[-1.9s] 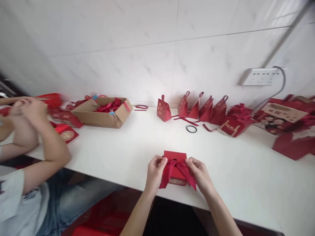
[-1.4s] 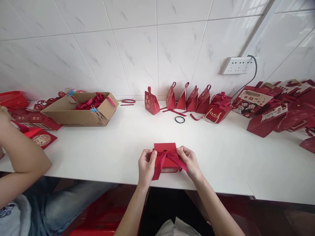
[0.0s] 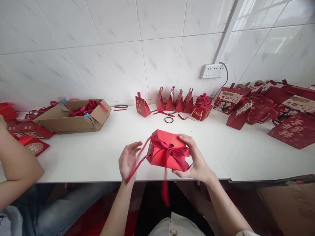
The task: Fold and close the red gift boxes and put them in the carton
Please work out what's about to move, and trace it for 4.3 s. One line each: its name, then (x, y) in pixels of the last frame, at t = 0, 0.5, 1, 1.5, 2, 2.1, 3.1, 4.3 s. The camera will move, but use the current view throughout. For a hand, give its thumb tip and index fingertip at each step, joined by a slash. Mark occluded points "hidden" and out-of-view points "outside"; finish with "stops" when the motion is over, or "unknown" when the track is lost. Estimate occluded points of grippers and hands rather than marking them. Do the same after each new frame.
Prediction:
red gift box with ribbon bow: (167, 150) (170, 152) (178, 153) outside hidden hidden (314, 197) hidden
left hand: (127, 149)/(137, 145) (154, 153)/(154, 154) (155, 158)/(159, 157) (221, 169)/(222, 165) outside outside outside (169, 131)/(164, 137)
right hand: (171, 170)/(178, 138) (172, 169)/(179, 138) (179, 170)/(191, 139) outside/(304, 217) unknown

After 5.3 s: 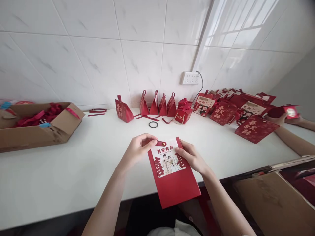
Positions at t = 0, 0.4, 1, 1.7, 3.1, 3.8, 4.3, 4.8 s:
red window gift box with wedding couple card: (173, 172) (169, 190) (167, 191) (164, 184) (167, 189) (171, 194) (173, 195) (170, 192)
left hand: (159, 140)/(158, 139) (141, 139)/(145, 140) (151, 155)/(148, 158) (145, 144)/(142, 158) (166, 157)/(160, 173) (167, 169)/(170, 162) (164, 169)/(170, 160) (165, 164)/(166, 157)
right hand: (174, 147)/(172, 150) (163, 162)/(159, 162) (162, 162)/(152, 167) (169, 169)/(162, 164) (168, 161)/(168, 163) (171, 161)/(171, 162) (172, 163)/(171, 164) (174, 163)/(174, 165)

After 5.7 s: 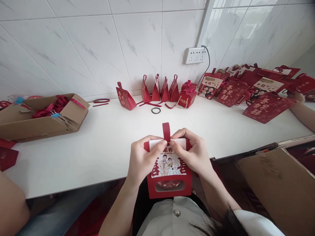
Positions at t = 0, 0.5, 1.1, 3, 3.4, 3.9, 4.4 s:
red window gift box with wedding couple card: (169, 168) (168, 165) (167, 168) (164, 144) (161, 143) (166, 144) (181, 144)
left hand: (165, 141)/(166, 145) (164, 142)/(165, 146) (167, 144)/(167, 146) (153, 169)/(154, 134) (141, 141)/(153, 140) (140, 138)/(158, 135) (179, 172)/(163, 129)
right hand: (171, 141)/(172, 142) (169, 142)/(169, 133) (166, 127)/(166, 129) unknown

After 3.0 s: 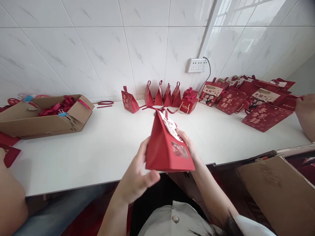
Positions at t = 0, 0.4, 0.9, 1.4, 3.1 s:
red window gift box with wedding couple card: (168, 144) (164, 144) (169, 145) (183, 146) hidden
left hand: (159, 166)/(158, 135) (145, 142)/(156, 142) (145, 138)/(162, 137) (182, 172)/(166, 131) (214, 153)/(212, 154)

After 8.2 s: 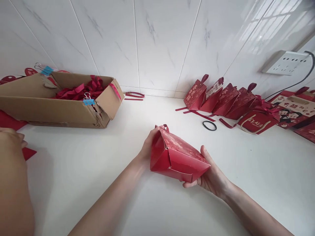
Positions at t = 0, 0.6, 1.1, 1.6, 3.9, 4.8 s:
red floral gift box with gold characters: (177, 156) (177, 152) (182, 139) (183, 137) (187, 138) (181, 136)
left hand: (162, 125)/(167, 134) (159, 124)/(162, 134) (168, 132)/(169, 124) (96, 126)/(115, 124) (174, 143)/(174, 128) (117, 138)/(121, 132)
right hand: (198, 144)/(175, 148) (197, 153)/(186, 139) (198, 152)/(196, 134) (194, 154)/(198, 136) (192, 156)/(198, 139) (188, 157)/(193, 141)

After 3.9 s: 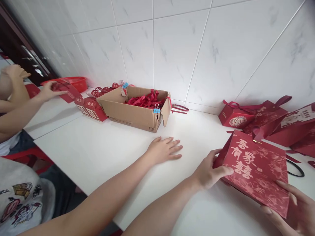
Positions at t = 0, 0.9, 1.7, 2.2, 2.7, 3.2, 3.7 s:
red floral gift box with gold characters: (253, 170) (245, 165) (250, 165) outside hidden hidden hidden
left hand: (233, 170)/(231, 152) (165, 143)/(170, 140) unknown
right hand: (261, 197)/(273, 178) (255, 196)/(264, 177) (270, 201)/(282, 177) unknown

